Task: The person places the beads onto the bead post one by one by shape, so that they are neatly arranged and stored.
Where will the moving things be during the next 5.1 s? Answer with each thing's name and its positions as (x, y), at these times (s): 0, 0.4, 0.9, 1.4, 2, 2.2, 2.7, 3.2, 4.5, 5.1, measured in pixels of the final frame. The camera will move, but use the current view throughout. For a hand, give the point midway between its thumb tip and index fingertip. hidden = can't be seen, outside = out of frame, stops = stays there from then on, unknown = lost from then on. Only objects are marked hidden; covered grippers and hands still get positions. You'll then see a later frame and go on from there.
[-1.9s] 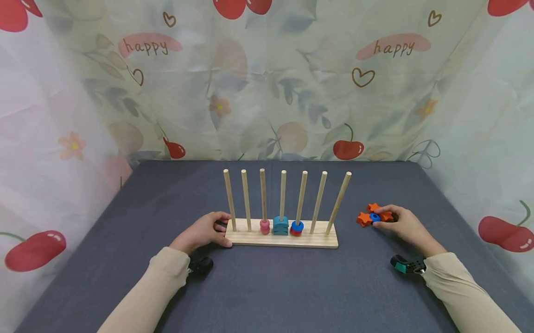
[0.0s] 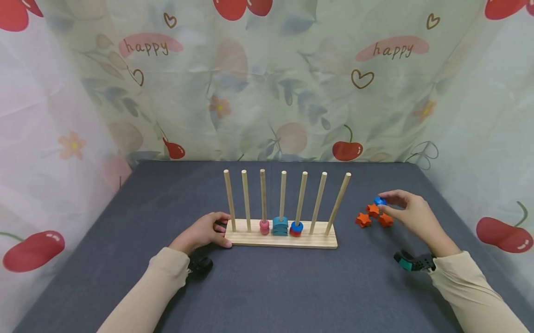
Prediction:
blue round bead: (380, 201) (374, 184) (361, 169) (338, 164) (308, 167) (304, 170) (303, 174) (302, 190) (296, 222) (296, 223)
right hand: (372, 201) (368, 184) (357, 170) (334, 164) (306, 168) (303, 171) (302, 174) (303, 186) (297, 218) (304, 224)

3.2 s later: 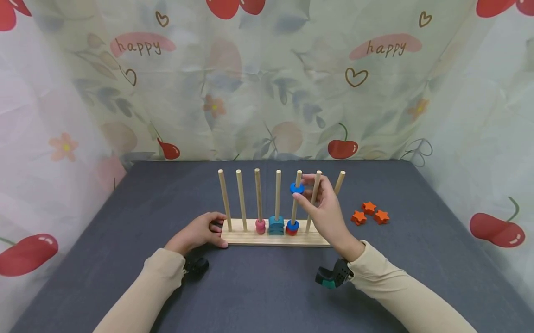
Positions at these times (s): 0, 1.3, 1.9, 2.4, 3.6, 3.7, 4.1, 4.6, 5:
blue round bead: (297, 189) (292, 221) stops
right hand: (298, 185) (293, 217) (300, 223) (316, 233) (352, 207) (352, 209) (351, 217) (351, 218) (349, 209)

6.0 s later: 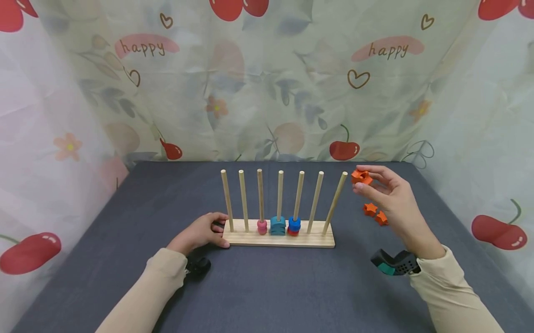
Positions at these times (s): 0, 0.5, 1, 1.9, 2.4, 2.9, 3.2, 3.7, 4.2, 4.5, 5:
orange star bead: (361, 178) (352, 154) (330, 166) (320, 178) (315, 205) (311, 223) (310, 227) stops
right hand: (353, 176) (345, 157) (327, 163) (317, 179) (312, 205) (310, 223) (309, 228) (308, 229) (311, 223) (336, 206) (376, 196)

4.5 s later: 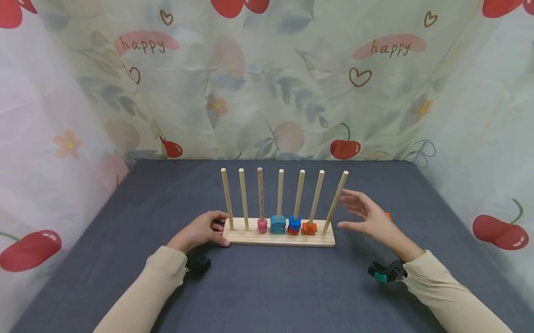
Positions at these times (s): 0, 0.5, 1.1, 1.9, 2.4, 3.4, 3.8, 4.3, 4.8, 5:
orange star bead: (388, 216) (388, 216) (383, 217) (382, 184) (371, 165) (327, 164) (322, 173) (318, 188) (313, 210) (311, 218)
right hand: (337, 205) (376, 195) (376, 216) (372, 183) (365, 163) (324, 163) (320, 172) (317, 187) (311, 209) (310, 216)

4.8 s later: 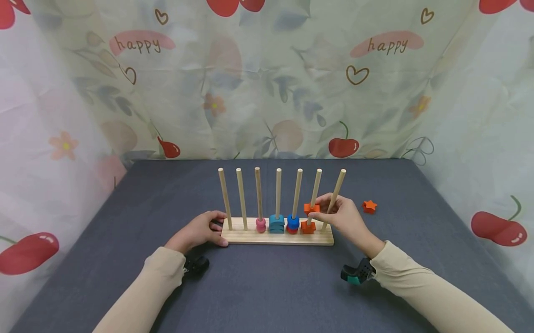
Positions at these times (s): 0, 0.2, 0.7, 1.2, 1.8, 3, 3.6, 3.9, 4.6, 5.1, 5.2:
orange star bead: (311, 209) (310, 217) stops
orange star bead: (370, 206) (370, 206) (370, 206) (370, 206) hidden (369, 205) (361, 192) (362, 186) (359, 155) (348, 152) (348, 151)
right hand: (310, 208) (308, 215) (308, 220) (312, 219) (349, 207) (361, 203) (354, 189) (352, 184) (354, 154) (344, 154) (343, 154)

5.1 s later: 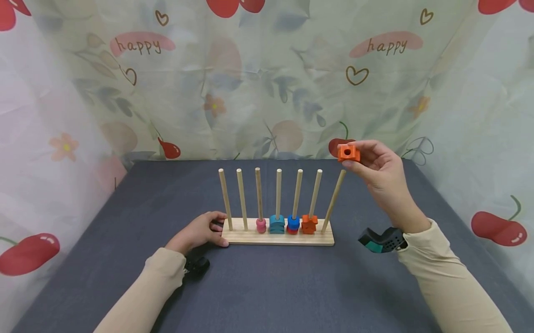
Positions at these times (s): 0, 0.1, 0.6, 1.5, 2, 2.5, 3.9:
orange star bead: (348, 153) (348, 152) (339, 148) (324, 162) (319, 167) (318, 179) hidden
right hand: (344, 155) (343, 154) (336, 151) (322, 160) (318, 167) (316, 178) unknown

